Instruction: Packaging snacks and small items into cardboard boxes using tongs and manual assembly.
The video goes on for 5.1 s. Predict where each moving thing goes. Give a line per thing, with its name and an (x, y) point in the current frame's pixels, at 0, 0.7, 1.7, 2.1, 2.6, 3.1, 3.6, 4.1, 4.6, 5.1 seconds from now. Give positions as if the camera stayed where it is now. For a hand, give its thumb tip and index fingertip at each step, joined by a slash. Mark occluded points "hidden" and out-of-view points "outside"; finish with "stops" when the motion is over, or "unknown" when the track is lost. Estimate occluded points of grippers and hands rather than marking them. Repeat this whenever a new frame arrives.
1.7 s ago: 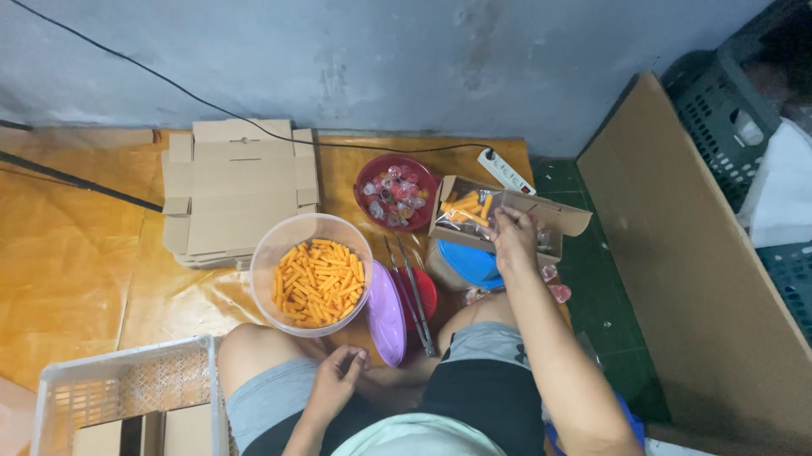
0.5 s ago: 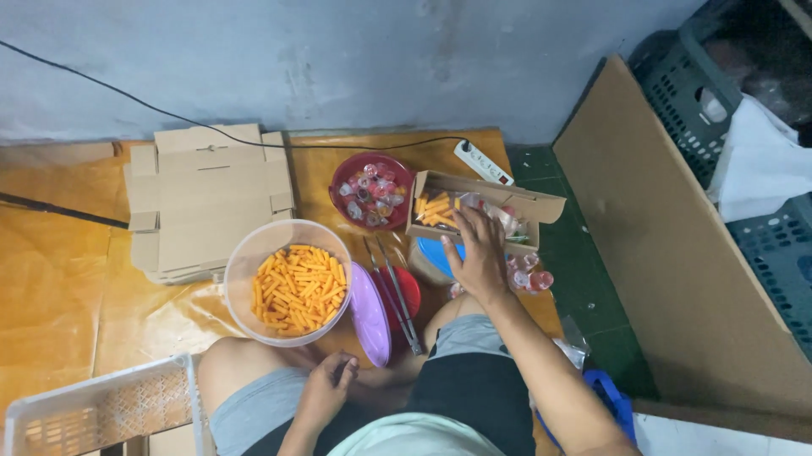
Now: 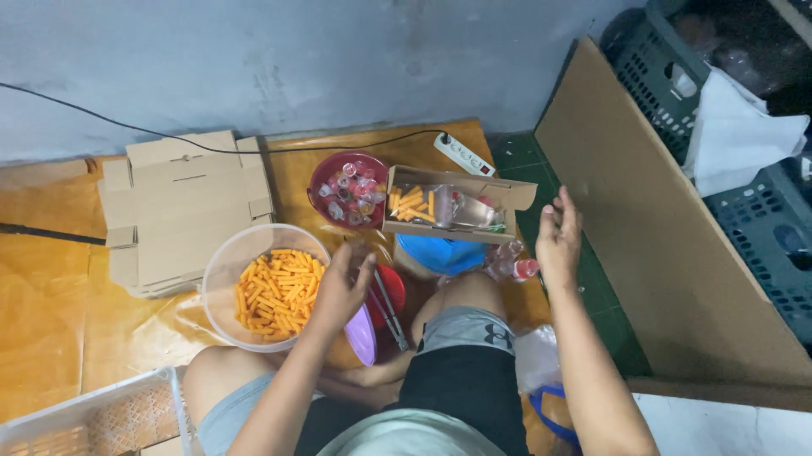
left hand: (374, 257)/(369, 245) (394, 189)/(388, 179) (394, 206)/(392, 191) (398, 204)/(378, 184) (392, 204)/(373, 193) (397, 209)/(392, 185) (400, 215)/(387, 188) (403, 223)/(391, 190) (420, 234)/(428, 211) (442, 230)/(429, 214)
right hand: (548, 208)/(562, 189) (525, 201)/(525, 191) (515, 219)/(514, 204) (510, 214)/(529, 199) (469, 224)/(470, 209) (453, 203)/(462, 215) (451, 195)/(456, 215) (471, 234)/(483, 223) (466, 228)/(470, 206) (463, 229)/(465, 208)

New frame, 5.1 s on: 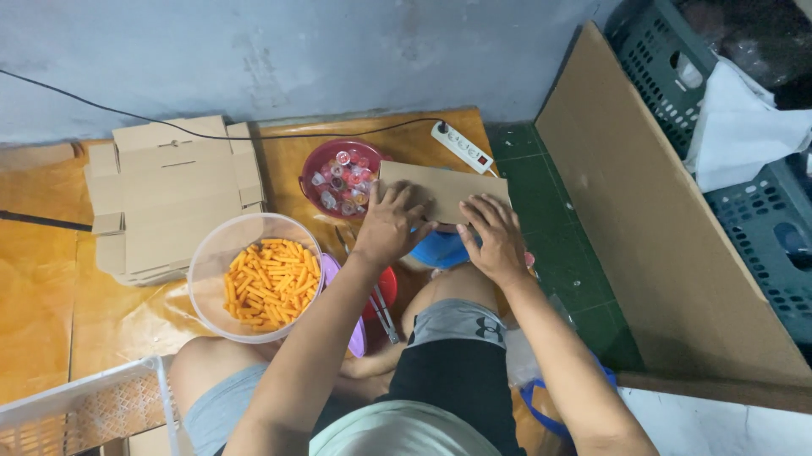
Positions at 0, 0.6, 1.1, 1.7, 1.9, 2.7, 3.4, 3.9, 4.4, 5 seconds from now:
brown cardboard snack box: (443, 195) (441, 199) (442, 200) (444, 202) (447, 204) (441, 208) (380, 274) (359, 345) (296, 373) (292, 379)
left hand: (435, 228)/(423, 211) (428, 224)/(421, 208) (428, 221)/(420, 209) (432, 223)/(429, 223) (429, 234)/(433, 229) (424, 235)/(425, 229) (374, 297)/(346, 276) (327, 350)/(302, 320) (252, 395)/(239, 365) outside
right hand: (457, 226)/(459, 205) (457, 225)/(460, 206) (456, 225)/(459, 206) (453, 236)/(457, 219) (460, 234)/(458, 224) (476, 214)/(493, 225) (417, 325)/(413, 313) (360, 346)/(394, 299) (306, 387)/(321, 328) (293, 398)/(305, 369)

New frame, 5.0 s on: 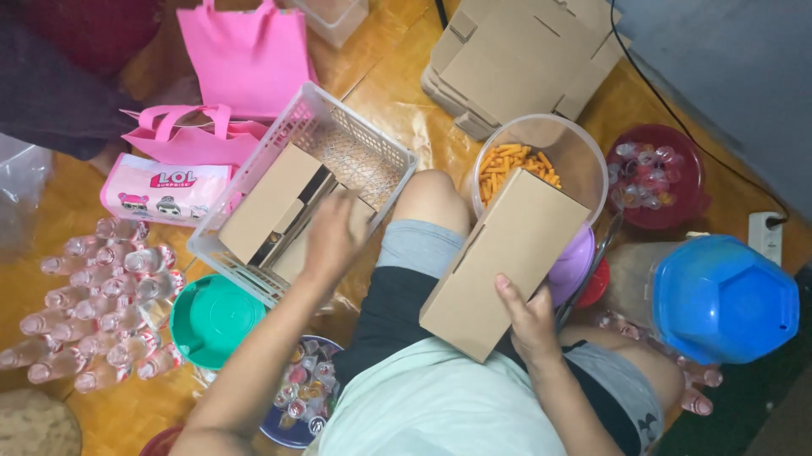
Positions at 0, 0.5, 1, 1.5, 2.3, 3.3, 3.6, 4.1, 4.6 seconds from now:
brown cardboard snack box: (505, 263) (494, 264) (490, 260) (490, 259) (490, 256) (429, 226) (378, 215) (339, 214) (329, 210)
left hand: (365, 220)/(357, 191) (303, 219)/(292, 196) (310, 226)/(294, 201) (309, 224)/(295, 200) (303, 224)/(294, 201) (305, 231)/(305, 212) (312, 207)/(298, 212) (307, 190)/(298, 204) (302, 196)/(306, 208)
right hand: (498, 276)/(514, 266) (491, 273)/(510, 260) (490, 267)/(507, 255) (490, 265)/(506, 257) (491, 262)/(505, 256) (425, 229)/(449, 219) (365, 217)/(398, 206) (337, 209)/(368, 203) (332, 211)/(371, 191)

